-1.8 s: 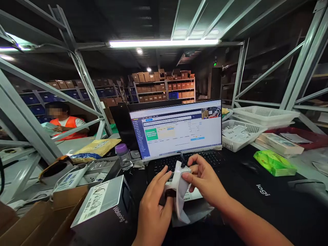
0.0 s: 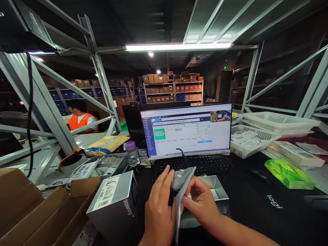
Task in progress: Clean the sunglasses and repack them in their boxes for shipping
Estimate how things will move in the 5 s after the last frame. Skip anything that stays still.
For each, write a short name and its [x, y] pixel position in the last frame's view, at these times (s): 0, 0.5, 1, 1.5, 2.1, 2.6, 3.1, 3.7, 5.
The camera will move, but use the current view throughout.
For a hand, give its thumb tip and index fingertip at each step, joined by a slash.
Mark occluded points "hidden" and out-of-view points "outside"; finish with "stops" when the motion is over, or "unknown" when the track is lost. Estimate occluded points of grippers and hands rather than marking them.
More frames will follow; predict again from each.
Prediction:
dark sunglasses: [175, 187] [182, 189] [183, 187] [186, 189] [185, 191] [185, 191] [174, 196] [184, 203] [186, 212]
light grey cleaning cloth: [182, 189] [189, 190] [192, 190] [200, 194] [197, 196] [198, 196] [240, 164] [195, 208] [196, 221]
left hand: [174, 191]/[173, 171] [176, 193]/[180, 173] [177, 193]/[180, 173] [179, 195]/[183, 175] [177, 196]/[181, 174] [175, 195]/[184, 173] [161, 185]/[166, 173] [172, 195]/[179, 189] [172, 198]/[179, 191]
right hand: [178, 197]/[187, 196] [187, 178]/[199, 188] [195, 171]/[201, 184] [197, 169]/[210, 181] [190, 176]/[205, 187] [197, 172]/[212, 180] [241, 156]/[266, 168] [192, 203]/[208, 201] [192, 217]/[214, 205]

